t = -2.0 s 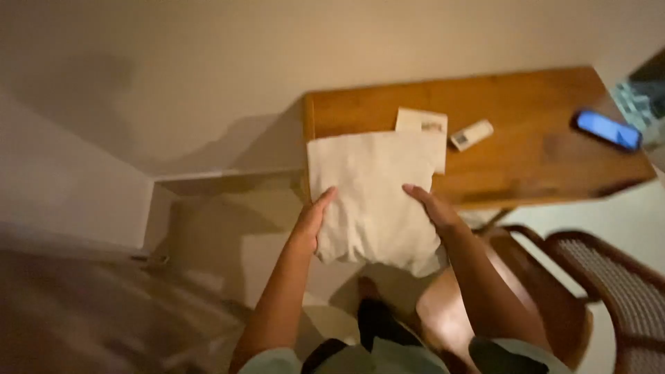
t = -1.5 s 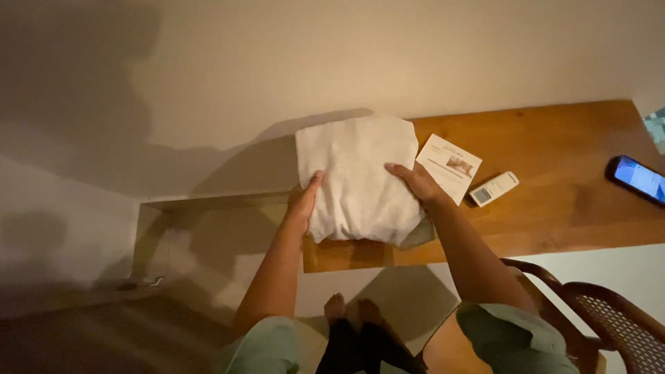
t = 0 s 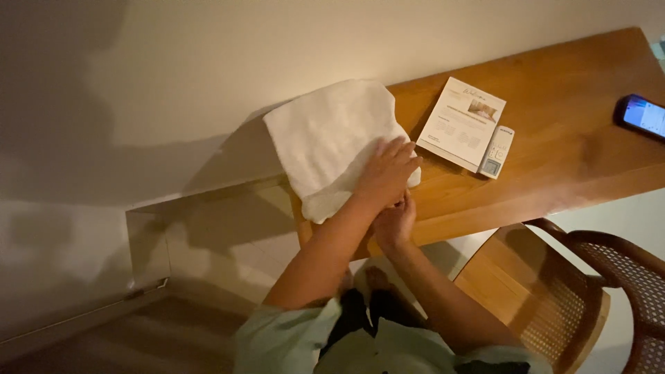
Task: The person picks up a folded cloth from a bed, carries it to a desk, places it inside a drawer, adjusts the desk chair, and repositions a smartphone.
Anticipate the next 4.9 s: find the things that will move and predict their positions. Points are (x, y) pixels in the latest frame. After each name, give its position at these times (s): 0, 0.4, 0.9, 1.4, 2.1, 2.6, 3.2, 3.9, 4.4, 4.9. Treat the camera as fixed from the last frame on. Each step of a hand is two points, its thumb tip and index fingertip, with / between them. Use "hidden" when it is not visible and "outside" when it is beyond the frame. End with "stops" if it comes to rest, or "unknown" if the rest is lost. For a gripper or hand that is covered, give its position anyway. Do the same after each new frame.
white welcome sign: (461, 124) (461, 124) (461, 124) (461, 124) (461, 124) (461, 124) (461, 124) (454, 129) (458, 95) (431, 69)
left hand: (409, 177)/(420, 162) (411, 182)/(400, 171) (367, 173)/(359, 149) (312, 177)/(296, 173) (311, 160)/(304, 174) (343, 145)/(337, 121) (341, 125)/(332, 111) (424, 146)/(419, 135) (420, 117)/(417, 114) (391, 91)/(391, 91)
right hand: (411, 180)/(397, 188) (419, 180)/(382, 174) (426, 187)/(390, 188) (399, 178)/(388, 186) (395, 145)/(388, 153) (350, 141)/(345, 120) (383, 122)/(384, 106) (474, 145)/(487, 127) (485, 107)/(488, 92) (464, 69)/(465, 64)

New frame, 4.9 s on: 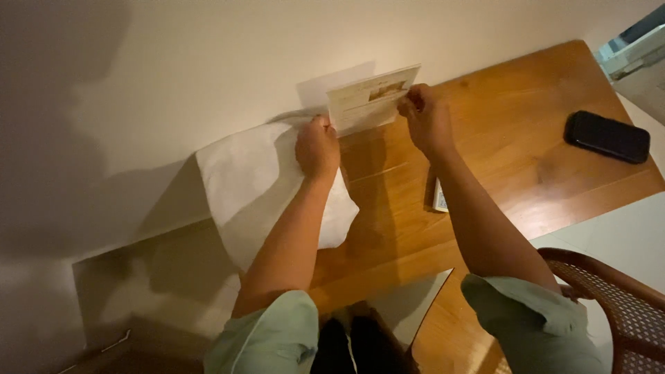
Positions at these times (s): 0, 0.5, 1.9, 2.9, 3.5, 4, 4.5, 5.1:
white welcome sign: (370, 102) (362, 93) stops
white remote control: (439, 194) (439, 194) (398, 188) (371, 191) stops
wooden cane-back chair: (592, 317) (592, 317) (592, 317) (592, 317) (592, 317) (592, 317) (592, 317) outside
left hand: (329, 129)/(330, 127) (327, 128)/(314, 117) (387, 208)/(389, 190) (251, 243)/(258, 227) (274, 244)/(282, 228) (279, 248)/(283, 228) (342, 314)/(342, 287) outside
right hand: (403, 100)/(404, 95) (425, 110)/(434, 92) (388, 203)/(407, 182) (342, 212)/(321, 200) (308, 235)/(286, 229) (314, 232)/(285, 227) (378, 330)/(376, 308) outside

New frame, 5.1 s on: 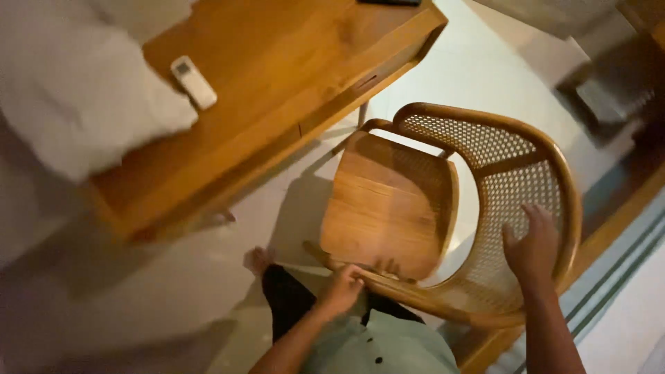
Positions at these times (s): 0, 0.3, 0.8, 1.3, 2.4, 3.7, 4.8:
wooden cane-back chair: (436, 213) (434, 208) (438, 189) (425, 173) (435, 174) stops
wooden drawer: (223, 182) (223, 182) (223, 182) (223, 182) (220, 194) (245, 210) (246, 220)
left hand: (361, 281)/(363, 276) (380, 283)/(366, 285) (416, 279)/(407, 276) (355, 283)/(351, 278) (169, 181)/(174, 162) (212, 197)/(203, 175) (69, 122)/(29, 137)
right hand: (506, 225)/(525, 205) (556, 229)/(570, 223) (383, 268)/(375, 251) (262, 178)/(245, 198) (259, 181)/(243, 200) (302, 212)/(301, 221) (178, 113)/(197, 105)

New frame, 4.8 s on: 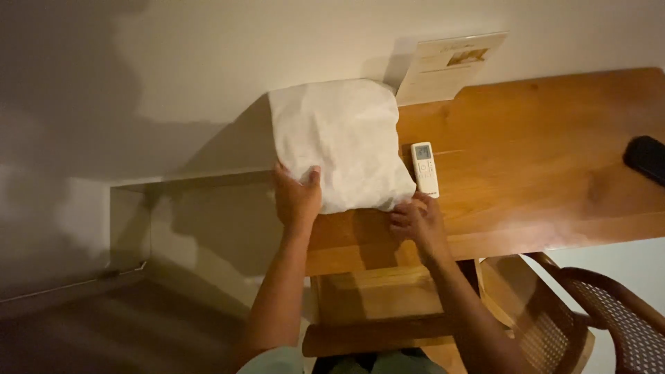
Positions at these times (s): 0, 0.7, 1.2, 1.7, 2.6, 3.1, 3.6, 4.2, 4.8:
folded white cloth: (339, 145) (334, 142) (335, 142) (348, 186) (393, 309) (392, 298) (391, 286) (396, 309) (401, 294)
wooden drawer: (384, 306) (384, 306) (384, 306) (384, 306) (384, 306) (384, 306) (384, 306) (384, 306) (401, 307)
left hand: (319, 169)/(280, 161) (296, 183)/(265, 166) (309, 144)/(290, 160) (316, 211)/(297, 207) (364, 318)/(349, 315) (358, 292)/(341, 284) (393, 310)/(418, 292) (383, 328)/(377, 310) (321, 336)/(342, 321)
right hand: (406, 204)/(416, 194) (397, 177)/(413, 157) (347, 124)/(376, 126) (374, 180)/(386, 177) (421, 298)/(429, 299) (425, 281)/(438, 252) (422, 310)/(426, 293) (437, 313)/(444, 286) (456, 325)/(444, 322)

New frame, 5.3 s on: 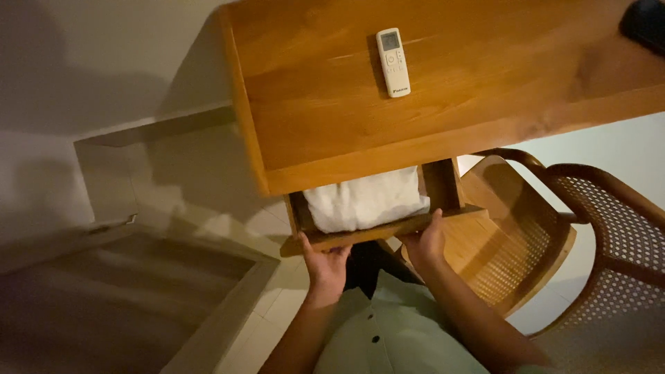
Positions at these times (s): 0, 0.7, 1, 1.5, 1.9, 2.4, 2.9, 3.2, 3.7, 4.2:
wooden drawer: (378, 211) (378, 201) (377, 198) (376, 190) (374, 186) (375, 187) (375, 183) (373, 181) (369, 181) (367, 180)
left hand: (297, 231)/(317, 225) (347, 196)/(319, 239) (348, 190)/(322, 217) (330, 176)/(317, 205) (343, 163)/(320, 202) (358, 179)/(325, 201) (351, 178)/(322, 191) (355, 154)/(344, 175) (345, 165)/(344, 180) (348, 169)/(345, 175)
right hand: (442, 210)/(427, 217) (387, 188)/(387, 203) (383, 181)/(381, 197) (385, 175)/(383, 183) (386, 148)/(387, 171) (377, 164)/(393, 175) (378, 166)/(386, 168) (380, 159)/(383, 166) (381, 155)/(387, 171) (381, 156)/(381, 162)

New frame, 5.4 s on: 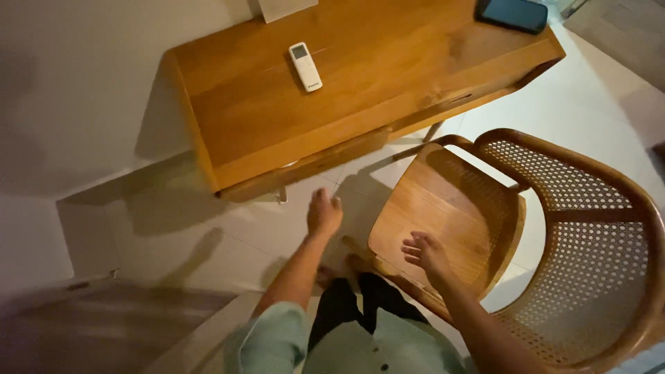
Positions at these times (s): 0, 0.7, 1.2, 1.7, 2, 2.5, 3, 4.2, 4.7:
folded white cloth: (312, 179) (312, 179) (312, 179) (312, 179) (312, 179) (313, 189) (313, 196) (325, 219) (306, 225)
wooden drawer: (306, 166) (303, 169) (317, 176) (317, 189) stops
left hand: (335, 197)/(327, 192) (299, 177)/(300, 181) (306, 192)/(300, 201) (322, 229)/(309, 231) (268, 199)/(247, 199) (281, 179)/(278, 193) (275, 184)/(275, 203) (281, 239)/(285, 239) (259, 253)/(269, 244)
right hand: (416, 236)/(413, 232) (305, 153)/(304, 163) (327, 183)/(321, 195) (328, 208)/(319, 218) (353, 185)/(352, 175) (320, 165)/(341, 156) (335, 171)/(347, 167) (364, 169)/(359, 159) (324, 162)/(318, 141)

